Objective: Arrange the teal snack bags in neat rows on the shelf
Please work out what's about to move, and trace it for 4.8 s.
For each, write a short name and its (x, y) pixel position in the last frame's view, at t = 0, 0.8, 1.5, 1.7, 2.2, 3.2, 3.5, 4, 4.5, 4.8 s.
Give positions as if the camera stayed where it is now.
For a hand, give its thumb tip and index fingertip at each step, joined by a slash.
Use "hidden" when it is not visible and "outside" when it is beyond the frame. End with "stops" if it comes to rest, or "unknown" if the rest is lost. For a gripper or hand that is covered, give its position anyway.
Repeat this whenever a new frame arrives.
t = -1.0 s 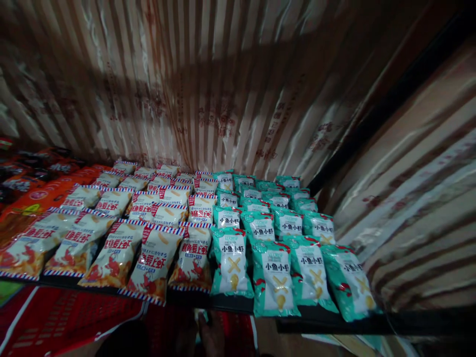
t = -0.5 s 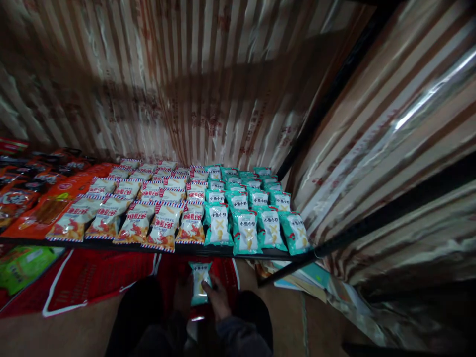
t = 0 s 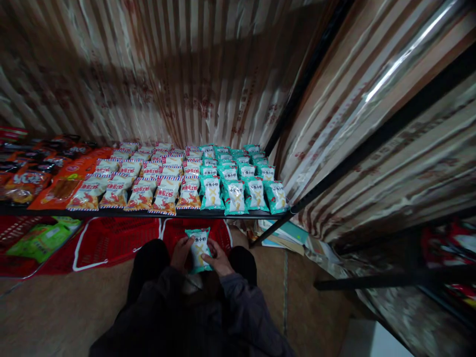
teal snack bag: (199, 250) (206, 231) (213, 227) (211, 223) (204, 206) (209, 201) (212, 196) (208, 198) (206, 199) (202, 196)
right hand: (203, 255)/(206, 240) (214, 211)/(213, 210) (219, 203)/(217, 206) (224, 202)/(218, 204) (210, 224)/(212, 203) (212, 219)/(218, 201) (214, 216)/(218, 195) (215, 223)/(209, 199) (215, 224)/(210, 200) (203, 224)/(209, 201)

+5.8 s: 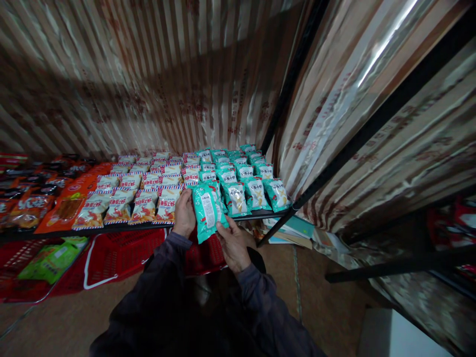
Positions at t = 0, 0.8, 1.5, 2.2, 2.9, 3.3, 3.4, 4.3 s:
teal snack bag: (208, 210) (209, 222) (213, 218) (215, 217) (216, 226) (215, 230) (213, 233) (211, 232)
left hand: (191, 189)/(195, 192) (205, 195)/(202, 200) (201, 193)/(198, 197) (202, 193)/(200, 198) (208, 197)/(204, 204) (208, 204)/(204, 209) (206, 208)/(201, 213) (202, 207)/(200, 211)
right hand: (218, 223)/(220, 215) (221, 228)/(222, 219) (230, 226)/(227, 219) (234, 230)/(229, 222) (237, 229)/(234, 226) (238, 228)/(237, 221) (237, 232)/(234, 218) (220, 250)/(222, 228)

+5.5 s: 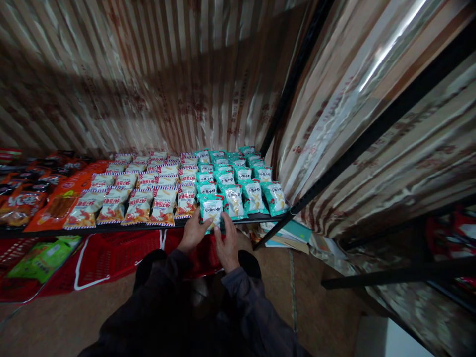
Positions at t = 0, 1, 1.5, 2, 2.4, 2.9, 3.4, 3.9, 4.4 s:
teal snack bag: (212, 212) (210, 205) (209, 203) stops
right hand: (217, 227)/(222, 214) (213, 213)/(216, 199) (212, 210)/(216, 198) (209, 207)/(216, 194) stops

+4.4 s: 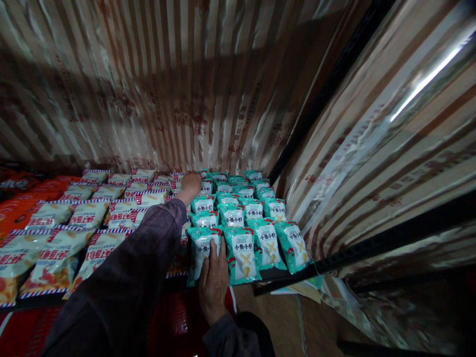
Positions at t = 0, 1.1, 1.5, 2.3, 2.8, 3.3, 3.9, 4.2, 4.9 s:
right hand: (207, 258)/(213, 240) (209, 257)/(216, 237) (210, 255)/(217, 235) (237, 264)/(242, 244) (239, 252)/(242, 234) (233, 248)/(244, 231) (235, 257)/(240, 240) (234, 254)/(241, 236) (234, 261)/(243, 242)

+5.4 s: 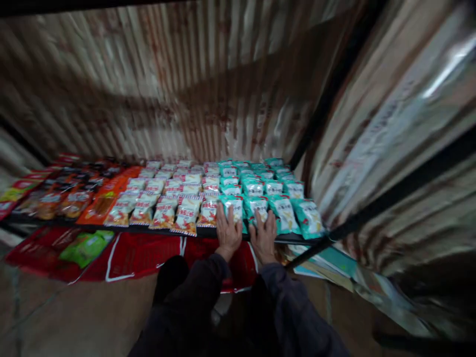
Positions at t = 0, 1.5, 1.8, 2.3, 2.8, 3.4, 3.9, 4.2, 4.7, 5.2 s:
right hand: (249, 225)/(253, 211) (249, 219)/(260, 206) (252, 218)/(262, 205) (252, 218)/(259, 206) (252, 223)/(260, 209) (250, 225)/(257, 212) (242, 228)/(242, 215) (242, 229)/(239, 216) (244, 228)/(243, 216) (245, 231)/(245, 217)

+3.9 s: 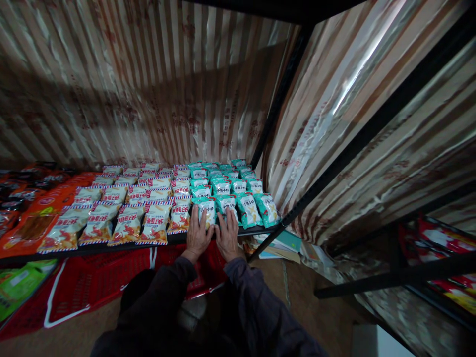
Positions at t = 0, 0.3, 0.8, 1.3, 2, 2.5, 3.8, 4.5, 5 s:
left hand: (210, 225)/(205, 210) (211, 226)/(206, 210) (210, 225)/(204, 209) (210, 226)/(202, 209) (183, 233)/(182, 218) (183, 229)/(180, 215) (187, 222)/(182, 209) (180, 223)/(180, 208) (159, 235)/(155, 219)
right hand: (218, 226)/(217, 214) (218, 228)/(214, 215) (219, 227)/(217, 215) (221, 230)/(220, 216) (188, 235)/(186, 219) (180, 216)/(184, 207) (182, 212)/(187, 202) (177, 220)/(180, 206) (175, 224)/(177, 211)

